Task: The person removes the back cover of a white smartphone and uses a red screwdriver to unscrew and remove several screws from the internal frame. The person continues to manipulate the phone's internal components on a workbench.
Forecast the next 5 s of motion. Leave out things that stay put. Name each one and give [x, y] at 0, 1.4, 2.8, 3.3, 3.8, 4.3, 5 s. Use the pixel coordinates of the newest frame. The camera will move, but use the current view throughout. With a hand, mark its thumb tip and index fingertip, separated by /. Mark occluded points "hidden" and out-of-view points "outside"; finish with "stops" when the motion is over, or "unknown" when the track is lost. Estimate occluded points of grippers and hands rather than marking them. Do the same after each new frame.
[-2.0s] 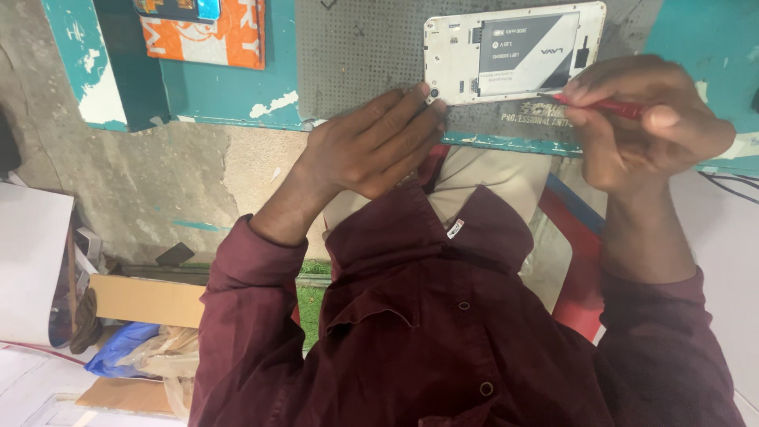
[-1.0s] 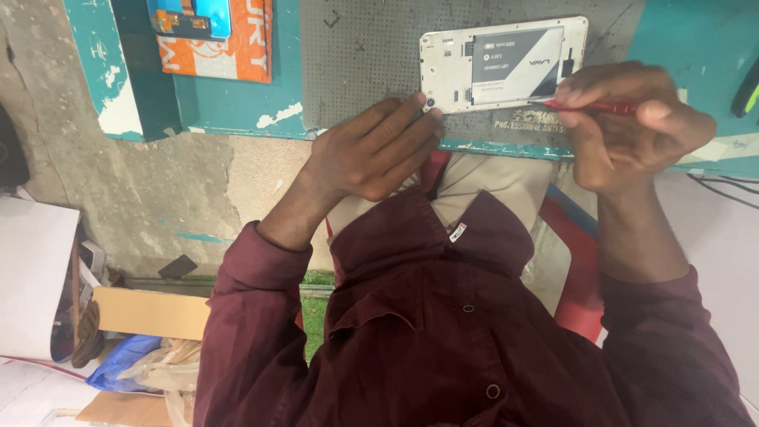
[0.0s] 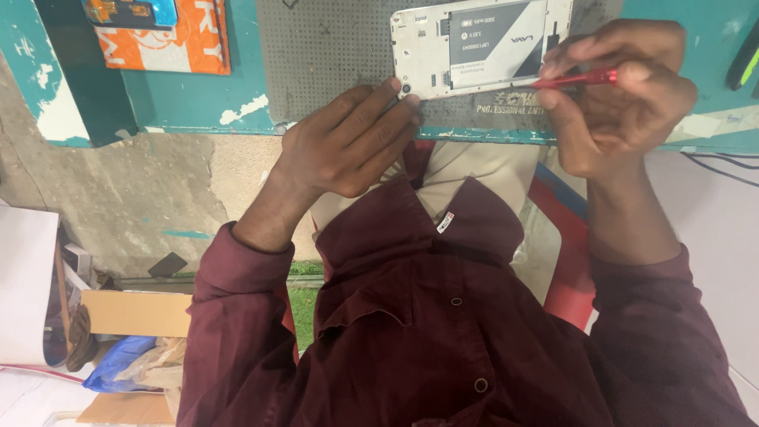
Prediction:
white smartphone: [482, 47] [493, 54] [497, 49] stops
red screwdriver: [576, 79] [675, 64] [663, 45] [672, 69] [668, 58] [665, 55] [647, 55]
left hand: [405, 124]/[412, 109] [525, 104]/[535, 88] [398, 33]/outside [409, 38]/outside [407, 35]/outside [400, 11]/[396, 0] [353, 1]/outside
right hand: [540, 84]/[633, 63] [632, 73]/outside [640, 42]/[758, 20] [643, 73]/[746, 54] [639, 65]/[737, 44] [637, 61]/[736, 40] [620, 50]/[703, 23]

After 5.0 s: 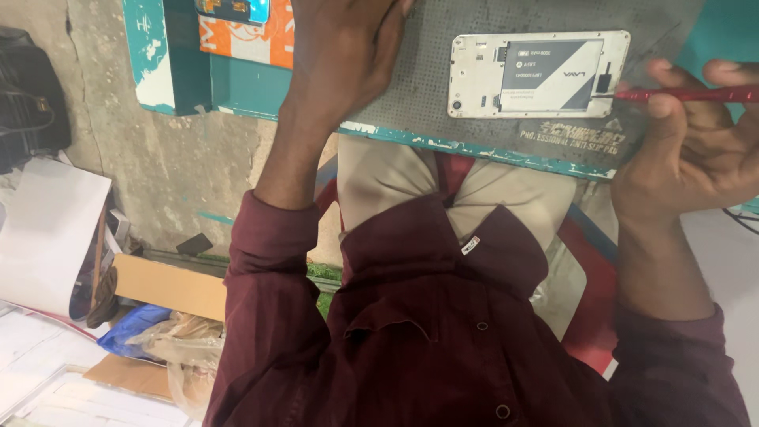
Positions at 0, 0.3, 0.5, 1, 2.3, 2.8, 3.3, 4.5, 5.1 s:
white smartphone: [537, 75] [537, 75] [537, 75] [544, 97] [509, 72] [515, 70] [514, 72] [519, 74] [520, 82]
red screwdriver: [685, 95] [680, 94] [677, 92] [660, 82] outside outside outside outside outside
left hand: [398, 9]/[401, 6] [377, 5]/outside [454, 109]/[433, 10] [480, 147]/[458, 55] [438, 85]/[425, 52] [443, 83]/[428, 52] [450, 83]/[436, 48] [446, 95]/[433, 63] [450, 104]/[438, 72]
right hand: [659, 87]/[748, 67] [662, 79]/[734, 61] [665, 79]/[741, 57] [671, 53]/[735, 32] [509, 3]/outside outside outside [533, 8]/outside [544, 24]/outside

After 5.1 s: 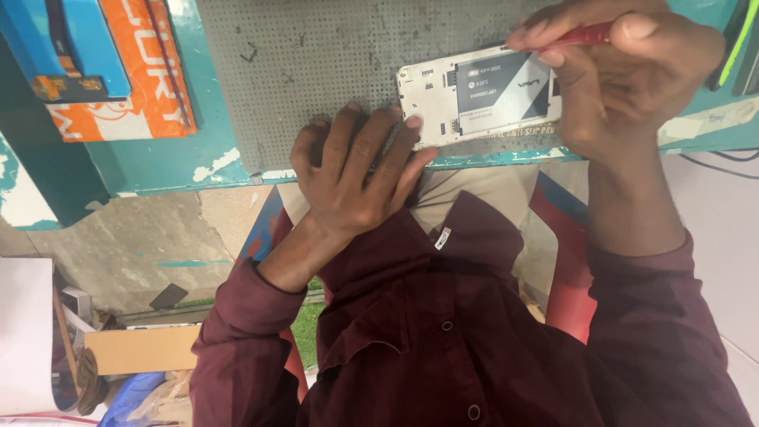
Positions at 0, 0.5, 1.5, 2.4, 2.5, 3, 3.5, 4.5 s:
white smartphone: [486, 93] [481, 100] [479, 98] [508, 115] [510, 116] [510, 116] [505, 113] [502, 105]
red screwdriver: [569, 38] [567, 59] [572, 72] [617, 95] [632, 105] [610, 101] [635, 99] [687, 95]
left hand: [427, 150]/[407, 123] [437, 166]/[412, 144] [436, 159]/[419, 136] [560, 111]/[561, 110] [573, 110]/[567, 109] [566, 118]/[574, 108] [555, 107]/[554, 107] [559, 99]/[569, 91]
right hand: [517, 59]/[617, 23] [522, 79]/[639, 42] [522, 106]/[619, 77] [577, 121]/[676, 81] [585, 125]/[678, 95] [604, 110]/[630, 101] [677, 87]/outside [671, 91]/outside

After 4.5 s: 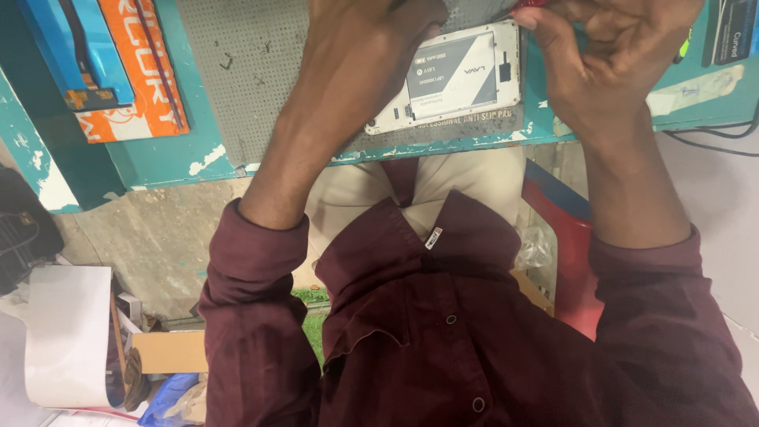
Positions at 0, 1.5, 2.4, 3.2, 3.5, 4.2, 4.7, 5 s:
white smartphone: [441, 77] [441, 77] [441, 77] [421, 62] [419, 56] [411, 47] [403, 43] [400, 42]
red screwdriver: [531, 4] outside outside outside outside outside outside outside
left hand: [422, 29]/[427, 19] [236, 34]/[229, 30] [323, 80]/[311, 69] [347, 102]/[348, 74] [342, 95]/[345, 65] [331, 88]/[338, 57] stops
right hand: [536, 11]/outside outside outside outside outside outside outside outside

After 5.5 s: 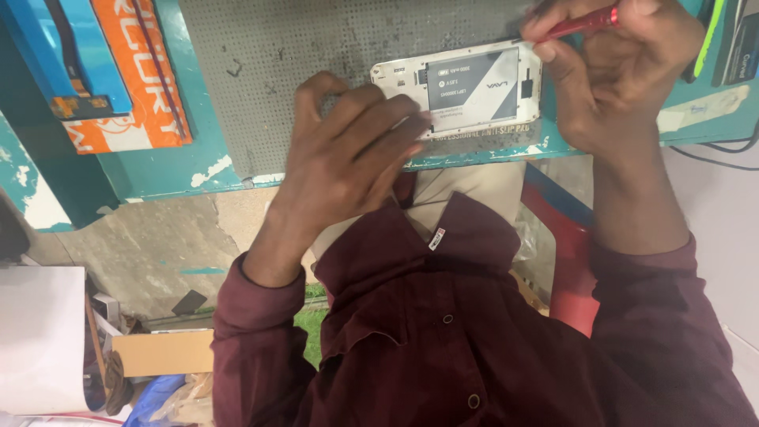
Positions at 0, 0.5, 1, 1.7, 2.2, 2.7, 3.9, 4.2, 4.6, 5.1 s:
white smartphone: [457, 90] [481, 114] [473, 96] [469, 95] [466, 91] stops
red screwdriver: [575, 25] [584, 63] [600, 30] [638, 16] [605, 33] [602, 67] [574, 72] [585, 74] [589, 66] [582, 72]
left hand: [422, 145]/[424, 118] [533, 83]/[530, 61] [532, 59]/[521, 49] [528, 44]/[514, 40] [533, 35]/[519, 16] [459, 33]/[444, 18] [268, 75]/[265, 72] [272, 72]/[269, 66] [263, 71]/[260, 65] [259, 66]/[262, 53]
right hand: [533, 45]/[630, 5] [554, 73]/[656, 51] [551, 48]/[664, 12] [592, 40]/outside [558, 56]/[681, 11] [563, 79]/[667, 51] [544, 86]/[633, 60] [555, 77]/[653, 59] [548, 81]/[645, 58] [542, 92]/[634, 68]

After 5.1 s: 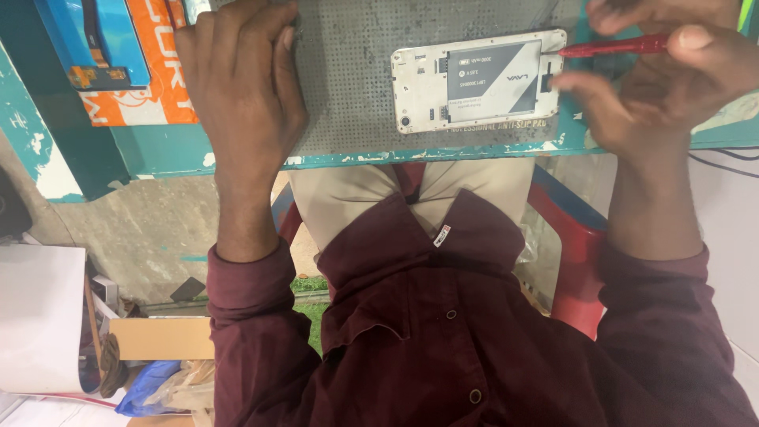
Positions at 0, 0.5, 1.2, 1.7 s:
red screwdriver: [613, 47] [614, 50] [629, 56] [624, 69]
left hand: [284, 31]/[289, 15] [285, 33]/[285, 21] [399, 128]/[411, 113] [474, 140]/[456, 83]
right hand: [568, 72]/[671, 40] [564, 62]/[674, 31] [580, 76]/[688, 53] [574, 84]/[689, 69]

